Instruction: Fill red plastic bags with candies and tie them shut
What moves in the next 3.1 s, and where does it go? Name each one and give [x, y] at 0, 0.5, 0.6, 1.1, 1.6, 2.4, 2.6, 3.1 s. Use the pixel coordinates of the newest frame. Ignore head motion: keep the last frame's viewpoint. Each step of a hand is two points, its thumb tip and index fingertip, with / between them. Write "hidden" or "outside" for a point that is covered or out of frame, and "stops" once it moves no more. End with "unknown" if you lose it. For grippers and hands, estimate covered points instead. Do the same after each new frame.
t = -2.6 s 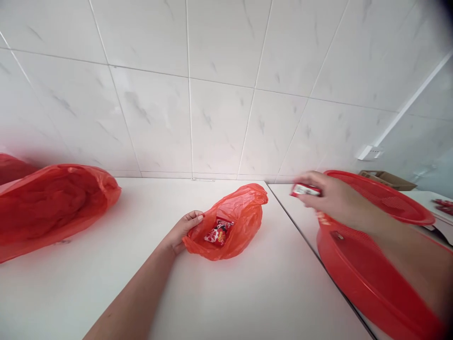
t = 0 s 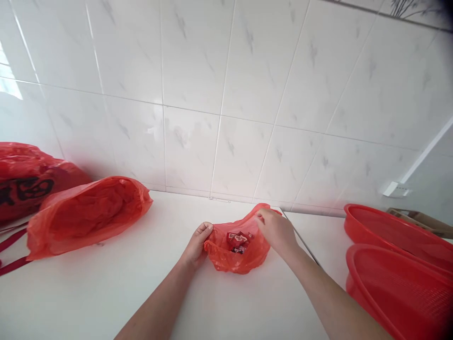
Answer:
small red plastic bag: [237, 244] [239, 245] [239, 245] [250, 235] [271, 254] [268, 257] [263, 259] [256, 256]
left hand: [213, 226]/[211, 233] [201, 228]/[202, 219] [210, 257]/[207, 227] [205, 199]/[203, 202] [257, 201]/[260, 197] [250, 211]/[244, 220] [249, 216]/[246, 222] [227, 256]/[230, 264]
right hand: [261, 219]/[259, 224] [257, 210]/[274, 194] [253, 207]/[269, 191] [292, 194]/[286, 196] [263, 206]/[254, 190] [257, 220]/[246, 215] [256, 216]/[247, 211] [262, 212]/[255, 208]

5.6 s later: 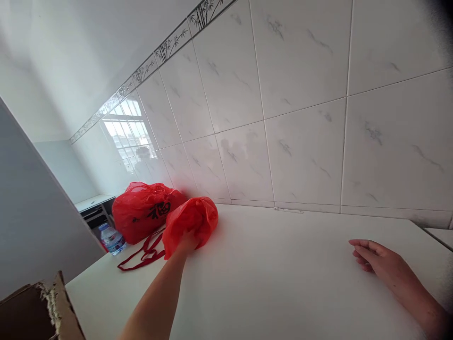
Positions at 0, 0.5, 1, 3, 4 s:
small red plastic bag: hidden hidden hidden [359, 293] [325, 270]
right hand: [355, 248]/[351, 244] [353, 248]/[350, 245] [354, 248]/[350, 245] [392, 274]/[381, 265] [400, 315]/[404, 318]

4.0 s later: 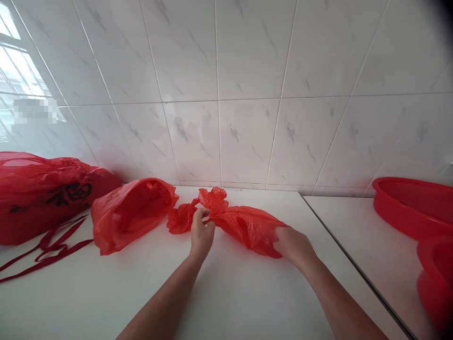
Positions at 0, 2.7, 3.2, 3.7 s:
small red plastic bag: [248, 228] [269, 245] stops
left hand: [212, 222]/[212, 214] [229, 224]/[232, 223] stops

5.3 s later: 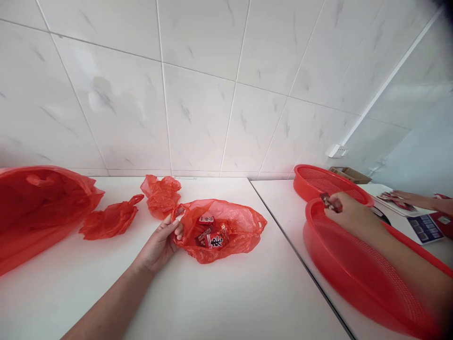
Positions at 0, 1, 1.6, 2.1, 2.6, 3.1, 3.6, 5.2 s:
small red plastic bag: [221, 230] [217, 227] [211, 246] [212, 249] [209, 245] [209, 243] [211, 236] hidden
left hand: [180, 222]/[183, 212] [168, 205]/[172, 201] [204, 185]/[205, 190] [204, 212]/[209, 214] [198, 208]/[203, 208] [199, 211]/[202, 211] [151, 257]/[156, 265] [44, 271]/[76, 234]
right hand: [324, 205]/[327, 202] [266, 217]/[262, 221] [218, 198]/[214, 178] [214, 204]/[210, 211] [213, 209]/[209, 198] [219, 195]/[211, 192] [235, 201]/[234, 198] [224, 214]/[222, 219]

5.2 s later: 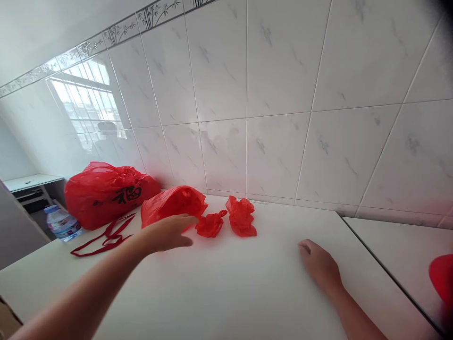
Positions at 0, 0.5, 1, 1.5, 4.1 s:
small red plastic bag: [210, 224] [234, 236] [258, 238] [260, 241] [275, 283]
left hand: [189, 240]/[200, 225] [225, 246]/[225, 246] [250, 251]/[252, 241] [236, 244]/[234, 239] [258, 281]/[277, 278]
right hand: [302, 247]/[300, 252] [297, 247]/[294, 251] [280, 227]/[267, 230] [288, 241]/[289, 241] [314, 321]/[298, 333]

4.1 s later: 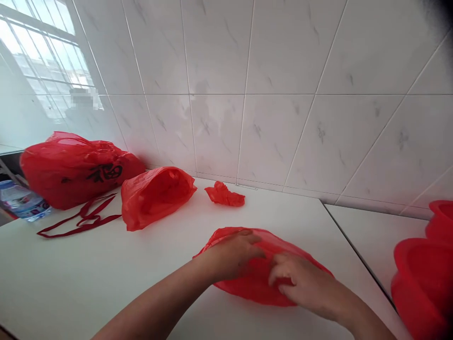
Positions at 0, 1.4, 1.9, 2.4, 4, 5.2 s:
small red plastic bag: [260, 264] [284, 273] [283, 270] [284, 274] stops
handful of wrapped candies: hidden outside outside outside [275, 263] [275, 263]
left hand: [244, 262]/[263, 260] [249, 244]/[246, 234] [250, 244]/[250, 243] [244, 244]/[245, 243] [241, 249]/[243, 245] [236, 247]/[236, 232]

